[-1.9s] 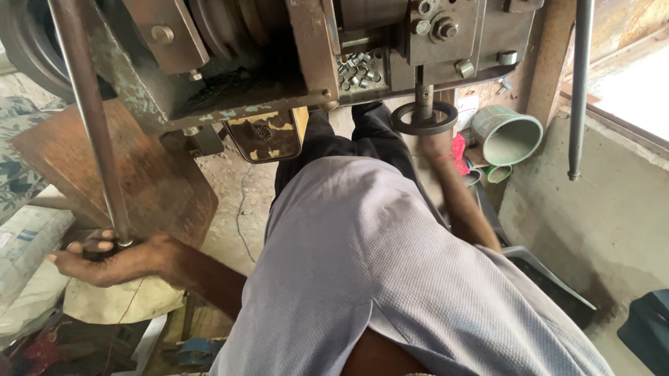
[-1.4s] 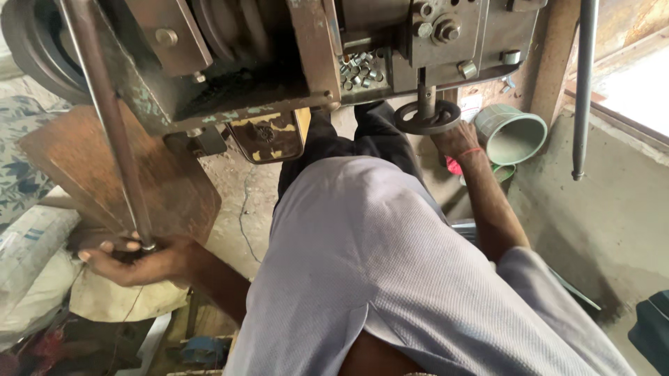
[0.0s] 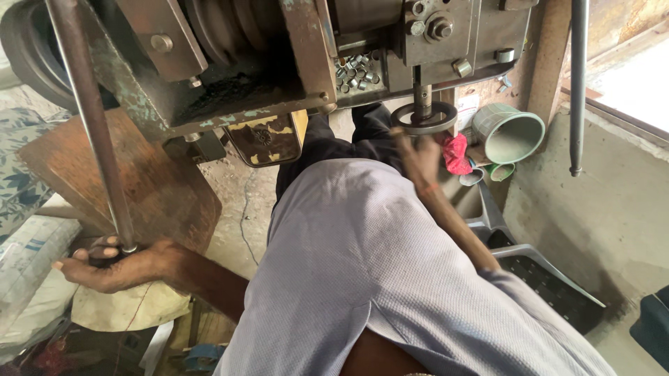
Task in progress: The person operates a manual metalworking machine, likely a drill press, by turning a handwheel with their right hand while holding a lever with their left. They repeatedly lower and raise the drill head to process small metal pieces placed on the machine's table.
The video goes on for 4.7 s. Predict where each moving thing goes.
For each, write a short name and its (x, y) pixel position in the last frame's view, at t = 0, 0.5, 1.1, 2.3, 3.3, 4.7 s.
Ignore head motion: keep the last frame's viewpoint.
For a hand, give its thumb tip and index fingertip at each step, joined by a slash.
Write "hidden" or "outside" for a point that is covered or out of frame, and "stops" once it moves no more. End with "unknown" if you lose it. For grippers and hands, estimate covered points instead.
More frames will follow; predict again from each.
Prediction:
right hand: (405, 131)/(406, 132) (399, 136)/(394, 131) (432, 129)/(427, 126) (403, 124)/(404, 125) (424, 126)/(422, 118) (403, 141)/(405, 135)

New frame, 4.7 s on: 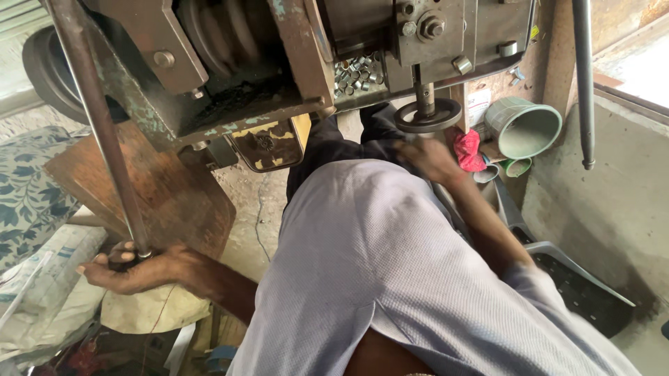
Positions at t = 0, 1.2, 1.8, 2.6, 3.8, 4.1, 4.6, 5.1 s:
round metal handwheel: (428, 115) (427, 114) (428, 114) (421, 124) (417, 170) stops
long steel lever with black knob: (106, 134) (109, 136) (111, 137) (131, 151) (199, 189) (199, 186) (201, 187) (203, 190)
small shiny metal ring: hidden hidden hidden hidden hidden (429, 107) (386, 146) (397, 163)
left hand: (84, 270)/(105, 261) (82, 273)/(107, 262) (84, 273)/(107, 261) (124, 264)/(144, 254) (234, 231)/(210, 219) stops
right hand: (407, 140)/(409, 133) (468, 112)/(438, 120) (397, 125)/(402, 130) (410, 151)/(400, 149) (472, 10)/outside (430, 126)/(424, 109) (395, 163)/(401, 133) (415, 185)/(385, 142)

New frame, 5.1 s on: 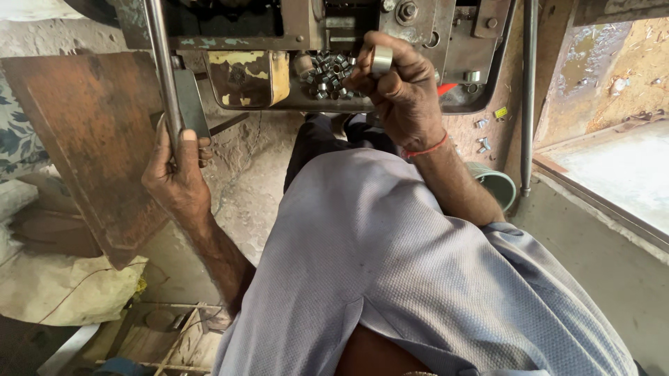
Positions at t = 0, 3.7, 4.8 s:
long steel lever with black knob: (166, 73) (147, 47) (107, 42)
left hand: (188, 131)/(166, 112) (179, 139)/(164, 121) (156, 143)/(162, 137)
right hand: (394, 85)/(373, 39) outside (416, 58)/(415, 60)

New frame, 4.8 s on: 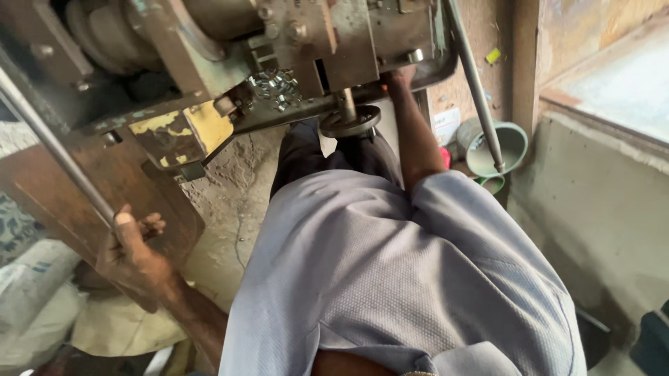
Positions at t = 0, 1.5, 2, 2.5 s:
long steel lever with black knob: (47, 141) (94, 140) stops
left hand: (120, 217)/(129, 206) (140, 207)/(132, 205) stops
right hand: (386, 37)/(388, 38) outside unknown

